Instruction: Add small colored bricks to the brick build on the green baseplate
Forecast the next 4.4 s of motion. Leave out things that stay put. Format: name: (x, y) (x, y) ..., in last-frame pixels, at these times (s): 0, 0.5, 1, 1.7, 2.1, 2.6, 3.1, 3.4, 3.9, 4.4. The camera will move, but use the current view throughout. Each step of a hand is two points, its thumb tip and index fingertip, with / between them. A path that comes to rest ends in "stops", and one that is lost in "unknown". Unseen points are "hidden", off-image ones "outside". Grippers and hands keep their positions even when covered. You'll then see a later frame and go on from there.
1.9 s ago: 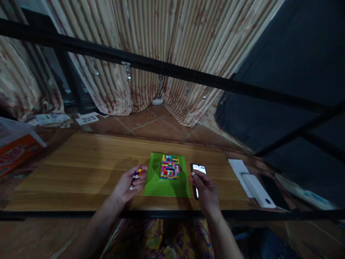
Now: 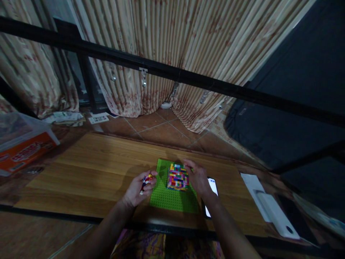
small pale brick: hidden hidden hidden hidden hidden (190, 174) (185, 166) (186, 166) (186, 166) hidden
left hand: (151, 173)/(155, 175) (151, 173)/(155, 175) (150, 173)/(153, 173) (146, 170)/(152, 167) (146, 171)/(154, 165) stops
right hand: (187, 166)/(182, 160) (184, 166)/(183, 158) (184, 167)/(183, 159) (146, 189)/(141, 183) (148, 188)/(144, 186) (190, 176)/(190, 171) (188, 168)/(184, 166) (188, 169)/(183, 164) (188, 167)/(185, 163) (187, 167)/(184, 167)

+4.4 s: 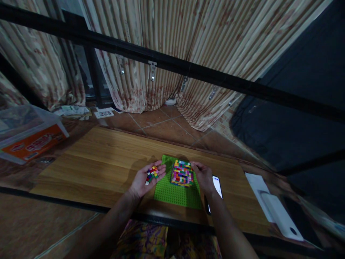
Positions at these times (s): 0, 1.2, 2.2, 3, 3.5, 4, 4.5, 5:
small white brick: hidden hidden (169, 183) (191, 177) (197, 168) (194, 162) (192, 162) hidden
right hand: (192, 164)/(189, 164) (149, 184)/(148, 180) (168, 183)/(165, 181) (195, 180)/(195, 176) (198, 169)/(198, 167) (193, 164)/(193, 158) (192, 165)/(192, 159) (193, 166)/(193, 162)

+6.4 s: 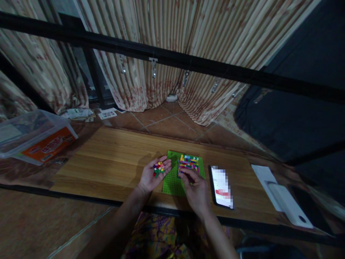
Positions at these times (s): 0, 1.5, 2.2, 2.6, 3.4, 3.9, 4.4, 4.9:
small yellow brick: hidden hidden hidden hidden (162, 172) (178, 163) (184, 158) hidden
right hand: (182, 174)/(179, 171) (183, 158)/(180, 159) (185, 161)/(182, 158) (172, 174)/(166, 172) (165, 173)/(163, 173) (180, 165)/(177, 163) (186, 159)/(184, 158) (188, 160)/(186, 158)

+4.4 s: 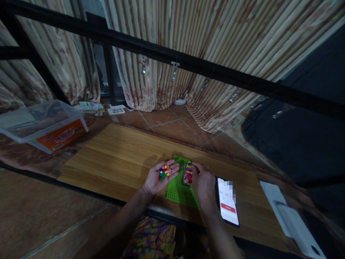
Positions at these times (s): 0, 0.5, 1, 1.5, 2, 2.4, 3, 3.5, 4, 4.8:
right hand: (194, 166)/(191, 164) (196, 167)/(193, 165) (195, 171)/(190, 165) (196, 171)/(192, 165) (171, 176)/(166, 173) (174, 176)/(169, 175) (198, 169)/(194, 166) (195, 167)/(193, 164) (198, 168)/(195, 163) (196, 168)/(194, 162)

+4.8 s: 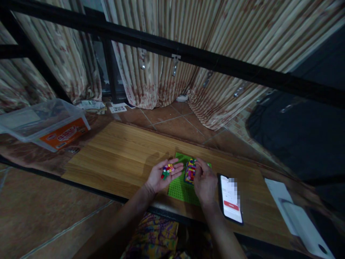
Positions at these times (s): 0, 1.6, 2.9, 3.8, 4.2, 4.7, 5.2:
right hand: (199, 166)/(196, 159) (171, 172)/(166, 171) (203, 166)/(199, 166) (201, 163)/(199, 161) (201, 163)/(198, 161) (198, 166)/(195, 165) (163, 180)/(162, 175)

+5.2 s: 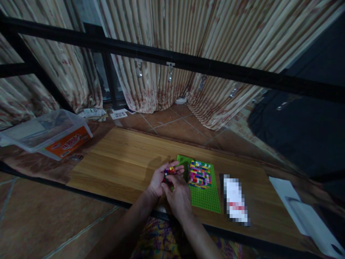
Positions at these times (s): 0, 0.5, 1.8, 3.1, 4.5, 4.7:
small green brick: hidden (164, 184) (203, 172) hidden hidden hidden
right hand: (166, 183)/(165, 178) (167, 187)/(162, 181) (205, 175)/(203, 171) (206, 164)/(204, 162) (167, 184)/(165, 181) (166, 183)/(164, 183)

